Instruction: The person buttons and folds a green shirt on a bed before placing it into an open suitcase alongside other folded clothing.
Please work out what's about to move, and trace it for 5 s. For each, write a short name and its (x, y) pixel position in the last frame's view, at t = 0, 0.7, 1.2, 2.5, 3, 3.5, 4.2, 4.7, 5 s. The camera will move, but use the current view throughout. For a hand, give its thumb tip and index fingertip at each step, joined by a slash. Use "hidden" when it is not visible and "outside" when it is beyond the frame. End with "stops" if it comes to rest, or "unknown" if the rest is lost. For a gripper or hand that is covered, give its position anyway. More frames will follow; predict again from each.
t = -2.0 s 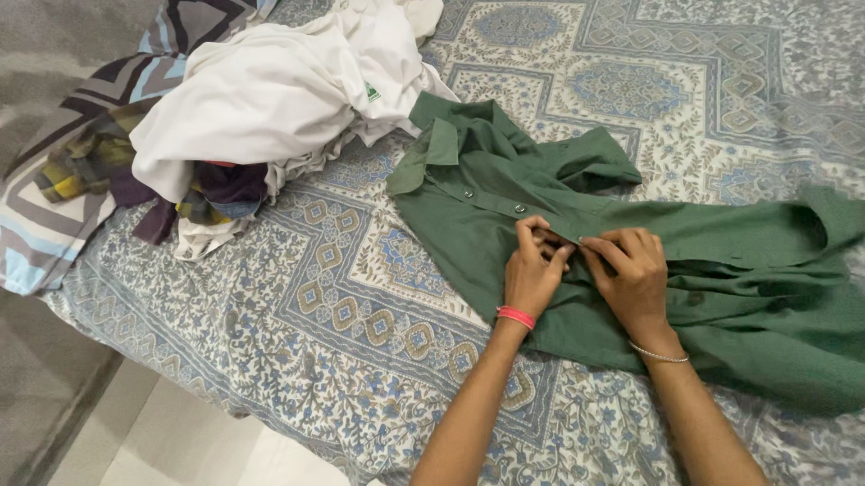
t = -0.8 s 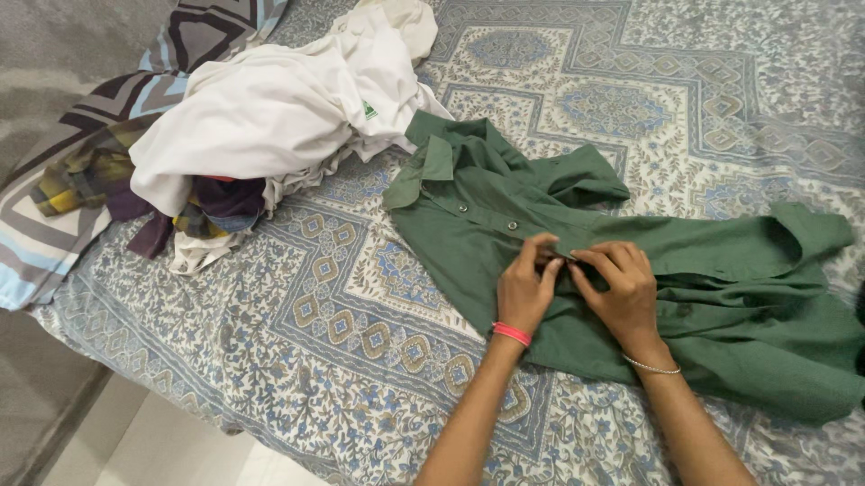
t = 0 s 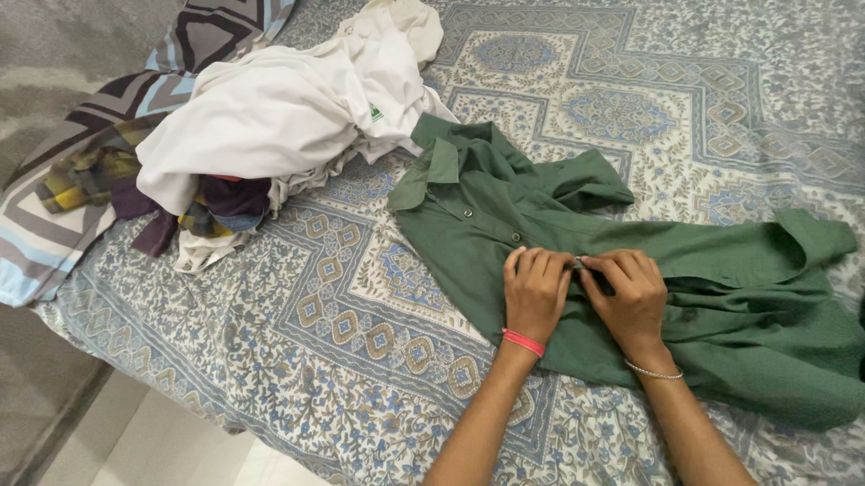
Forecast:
green button-up shirt: (601, 274) (603, 277) (604, 280) (615, 274) (619, 273) (614, 272) (621, 269) stops
left hand: (570, 270)/(570, 258) (569, 271)/(571, 241) (566, 269)/(570, 250) (643, 295)/(635, 292) (629, 293)/(615, 289) (622, 294)/(607, 286) (643, 301)/(653, 278) (638, 299)/(641, 280) (638, 302)/(640, 281)
right hand: (584, 269)/(591, 260) (584, 270)/(591, 262) (585, 272)/(589, 261) (654, 291)/(661, 280) (651, 302)/(652, 289) (645, 310)/(649, 294) (651, 301)/(658, 288) stops

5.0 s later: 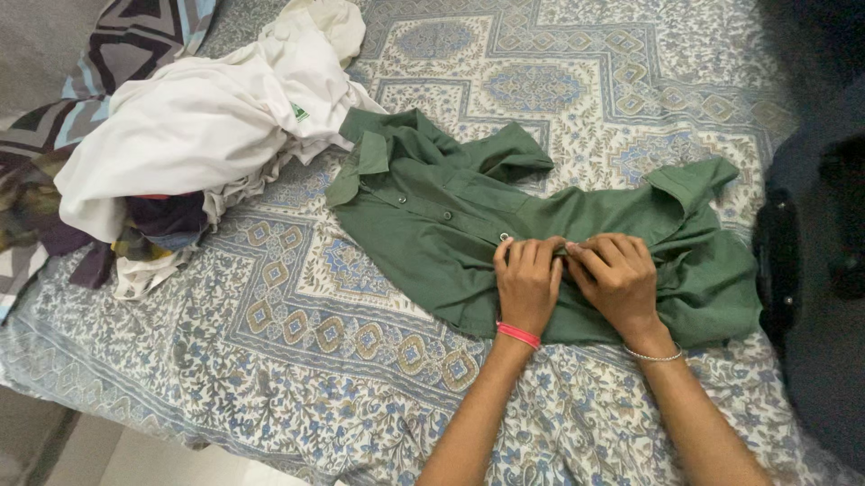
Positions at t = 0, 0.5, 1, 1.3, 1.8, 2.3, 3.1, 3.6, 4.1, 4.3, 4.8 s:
left hand: (560, 260)/(559, 241) (559, 260)/(560, 244) (554, 258)/(555, 242) (552, 258)/(553, 241) (629, 268)/(621, 257) (627, 276)/(626, 265) (624, 257)/(625, 237) (615, 258)/(604, 254) (612, 251)/(601, 246) (610, 253)/(609, 231) (619, 260)/(612, 250)
right hand: (571, 255)/(575, 247) (568, 261)/(574, 253) (635, 242)/(621, 220) (711, 211)/(699, 206) (671, 241)/(660, 228) (646, 241)/(645, 231) (648, 237)/(655, 231) (633, 258)/(638, 247) (628, 262)/(633, 248) (630, 261)/(633, 246) (635, 256)/(641, 247)

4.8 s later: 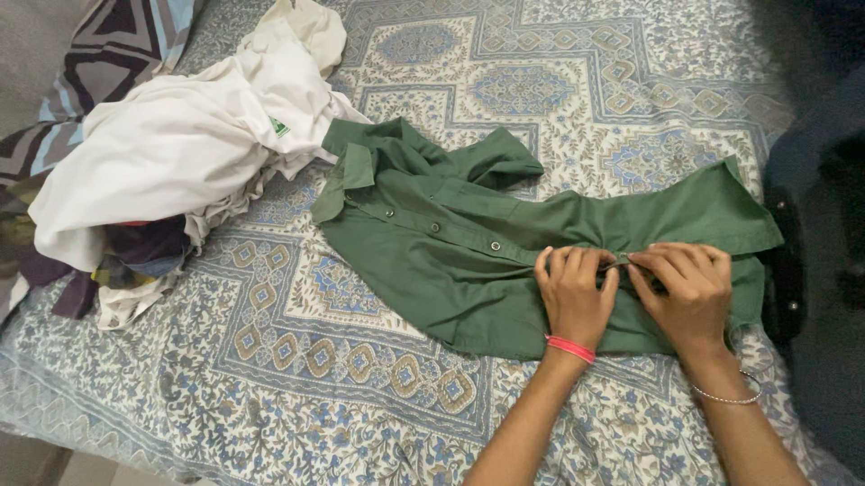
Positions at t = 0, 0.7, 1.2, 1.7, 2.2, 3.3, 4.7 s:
left hand: (616, 270)/(608, 260) (615, 272)/(617, 250) (580, 263)/(586, 240) (673, 291)/(668, 268) (662, 265)/(652, 258) (655, 262)/(646, 249) (613, 273)/(621, 254)
right hand: (633, 265)/(639, 257) (631, 267)/(638, 257) (665, 276)/(659, 235) (704, 247)/(698, 235) (679, 259)/(683, 251) (666, 268)/(675, 254) (691, 264)/(675, 268)

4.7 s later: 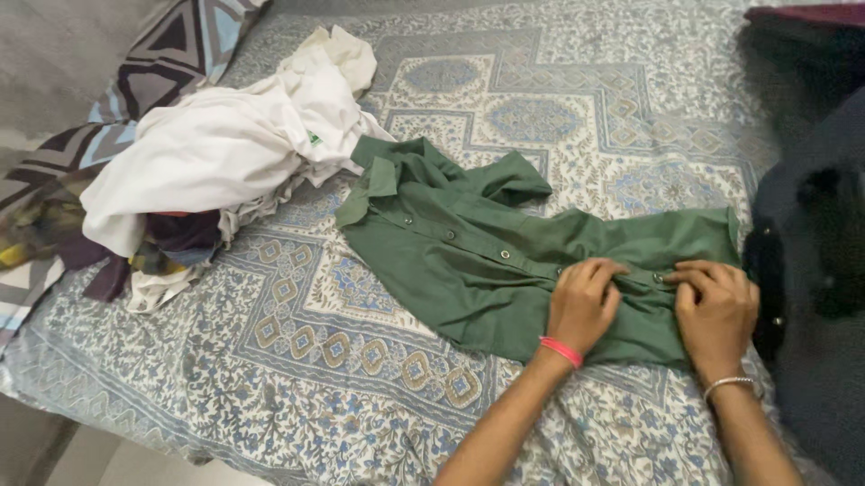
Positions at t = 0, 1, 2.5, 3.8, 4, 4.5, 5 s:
green button-up shirt: (543, 259) (512, 295) (523, 202) (479, 256) (501, 238) (526, 245) (509, 278)
left hand: (614, 285)/(622, 267) (406, 235)/(393, 221) (322, 207)/(328, 205) (382, 227)/(359, 205) (386, 230)/(364, 208) (372, 236)/(376, 208) (314, 302)/(313, 300)
right hand: (687, 283)/(672, 287) (593, 333)/(582, 279) (574, 258)/(565, 241) (468, 105)/(465, 106) (557, 89)/(588, 72) (548, 287)/(542, 259) (543, 316)/(532, 280)

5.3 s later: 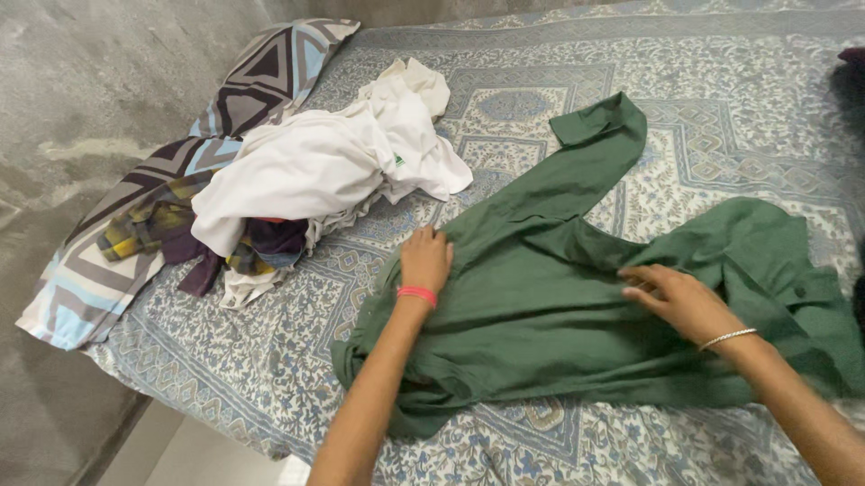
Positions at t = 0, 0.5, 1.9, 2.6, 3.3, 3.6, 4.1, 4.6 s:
green button-up shirt: (588, 308) (575, 305) (545, 287) (590, 318) (592, 309) (590, 299) (578, 308) (578, 308)
left hand: (451, 247)/(441, 241) (419, 192)/(412, 188) (683, 417)/(679, 366) (588, 304)/(586, 297) (482, 205)/(486, 198) (506, 181)/(508, 173) (408, 221)/(390, 209) (410, 236)/(392, 216)
right hand: (628, 293)/(625, 272) (616, 228)/(619, 216) (777, 319)/(795, 307) (756, 302)/(759, 298) (703, 205)/(713, 208) (713, 200)/(729, 193) (577, 222)/(589, 195) (492, 264)/(503, 234)

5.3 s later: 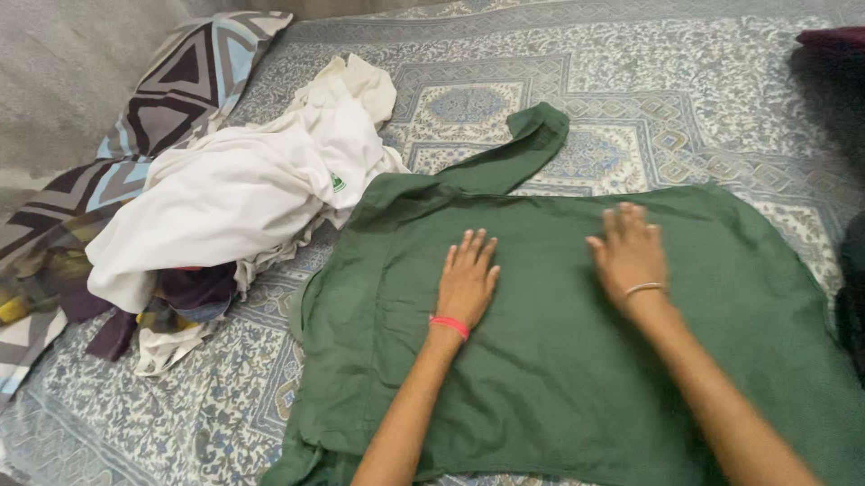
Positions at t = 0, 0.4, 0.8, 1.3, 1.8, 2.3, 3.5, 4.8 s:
green button-up shirt: (554, 331) (554, 331) (556, 290) (562, 334) (567, 349) (573, 347) (549, 356) (552, 334)
left hand: (496, 269)/(487, 239) (470, 237)/(458, 207) (464, 209)/(469, 180) (452, 267)/(466, 248) (476, 310)/(482, 290) (554, 277)/(545, 242) (442, 290)/(446, 280) (365, 234)/(362, 251)
right hand: (594, 243)/(614, 212) (651, 228)/(665, 193) (661, 198)/(649, 168) (706, 264)/(697, 253) (716, 303)/(716, 295) (682, 258)/(728, 225) (577, 252)/(595, 217) (449, 295)/(451, 252)

